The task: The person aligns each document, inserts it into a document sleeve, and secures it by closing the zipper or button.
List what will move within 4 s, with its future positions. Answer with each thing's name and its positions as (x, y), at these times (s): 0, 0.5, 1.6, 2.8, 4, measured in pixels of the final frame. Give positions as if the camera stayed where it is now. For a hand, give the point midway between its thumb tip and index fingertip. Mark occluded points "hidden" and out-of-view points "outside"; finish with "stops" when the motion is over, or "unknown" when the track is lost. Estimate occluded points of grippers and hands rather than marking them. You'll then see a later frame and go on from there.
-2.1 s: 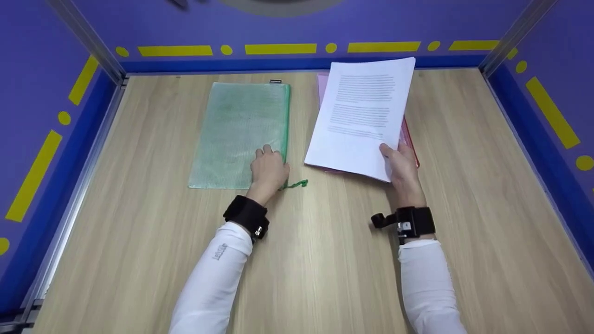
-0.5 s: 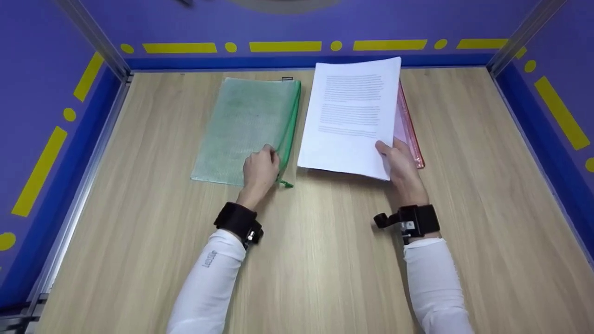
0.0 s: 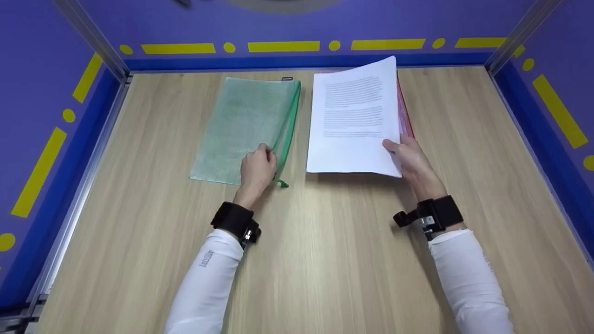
stack of white printed papers: (354, 119) (353, 123) (343, 142) (334, 127) (329, 126)
right hand: (385, 141) (385, 143) (376, 160) (365, 146) (356, 144)

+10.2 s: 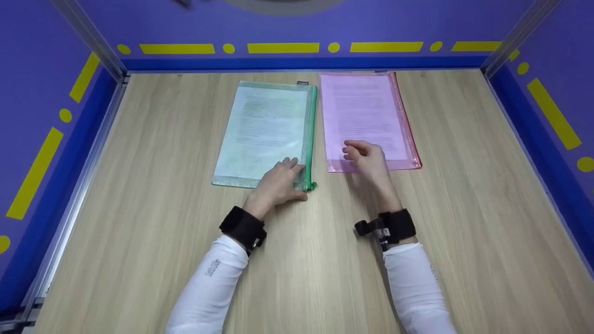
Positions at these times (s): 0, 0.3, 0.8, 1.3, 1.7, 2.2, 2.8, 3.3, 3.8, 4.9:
stack of white printed papers: (265, 132) (265, 132) (266, 131) (267, 130) (266, 129) (267, 128) (266, 128) (267, 128) (266, 128) (293, 122)
green zippered document sleeve: (266, 134) (266, 134) (267, 133) (267, 132) (266, 131) (267, 130) (266, 129) (267, 129) (266, 129) (293, 123)
left hand: (309, 184) (307, 184) (304, 175) (301, 165) (297, 160) (299, 160) (295, 162) (293, 161) (291, 159) (273, 151)
right hand: (349, 149) (348, 150) (346, 150) (336, 152) (321, 158) (298, 170) (307, 161) (310, 155) (312, 149) (346, 136)

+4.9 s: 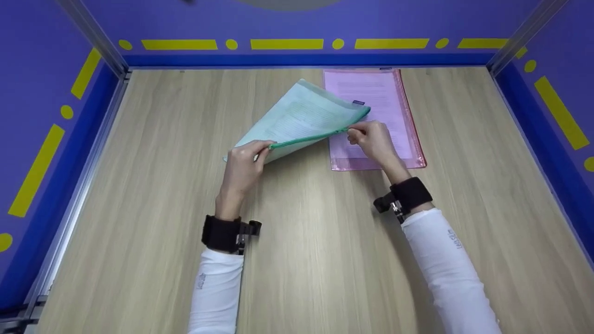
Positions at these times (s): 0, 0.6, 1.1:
right hand: (350, 135) (363, 136) (377, 135)

